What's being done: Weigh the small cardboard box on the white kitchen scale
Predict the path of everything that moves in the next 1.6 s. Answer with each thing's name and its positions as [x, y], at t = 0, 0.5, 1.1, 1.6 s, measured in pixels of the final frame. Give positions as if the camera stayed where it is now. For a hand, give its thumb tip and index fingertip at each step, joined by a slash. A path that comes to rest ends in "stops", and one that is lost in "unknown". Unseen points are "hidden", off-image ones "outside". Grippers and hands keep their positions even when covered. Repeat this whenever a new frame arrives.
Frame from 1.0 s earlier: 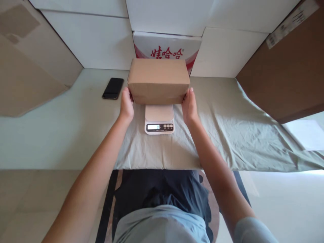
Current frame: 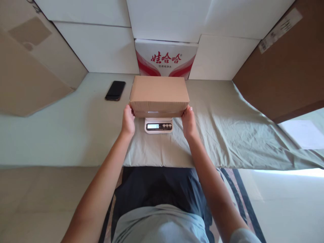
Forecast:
left hand: [126, 103]/[139, 102] [115, 98]/[127, 92] [118, 102]/[131, 93] [121, 103]/[136, 96]
right hand: [191, 105]/[177, 98] [199, 105]/[191, 97] [199, 105]/[190, 97] [196, 106]/[187, 97]

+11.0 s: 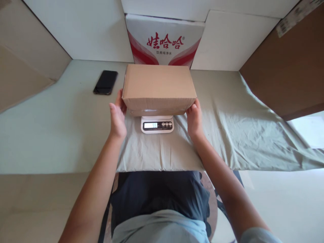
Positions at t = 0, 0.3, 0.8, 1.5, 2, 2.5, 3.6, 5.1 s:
small brown cardboard box: [159, 90] [159, 90] [159, 90] [159, 90] [159, 90] [159, 90] [159, 66] [158, 72]
left hand: [109, 104]/[125, 90] [110, 103]/[127, 91] [113, 102]/[130, 94] [115, 103]/[133, 95] [117, 102]/[134, 95] [115, 102]/[133, 95] [123, 65]/[138, 70] [124, 68]/[139, 71]
right hand: [192, 104]/[187, 95] [191, 104]/[185, 95] [190, 103]/[183, 98] stops

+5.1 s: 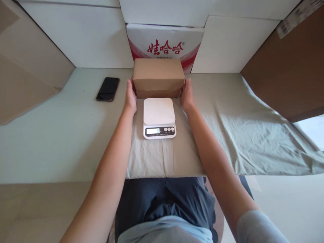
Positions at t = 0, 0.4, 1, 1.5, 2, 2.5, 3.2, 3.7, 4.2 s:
small brown cardboard box: [158, 78] [159, 78] [158, 60] [163, 90] [161, 95] stops
left hand: [125, 75]/[140, 77] [127, 75]/[141, 79] [110, 60]/[133, 66] [121, 105]/[137, 97] [119, 106]/[134, 98] [118, 106]/[133, 100] [111, 109]/[134, 100] [105, 108]/[126, 97] [103, 108]/[120, 94]

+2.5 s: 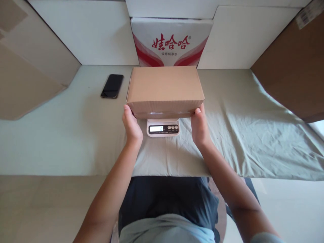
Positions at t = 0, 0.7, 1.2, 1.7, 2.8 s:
left hand: [122, 102]/[137, 97] [115, 105]/[137, 96] [109, 105]/[130, 93] [107, 104]/[124, 91] [114, 100]/[139, 91]
right hand: [196, 108]/[190, 93] [197, 108]/[191, 93] [201, 108]/[196, 93] [210, 104]/[201, 91] unknown

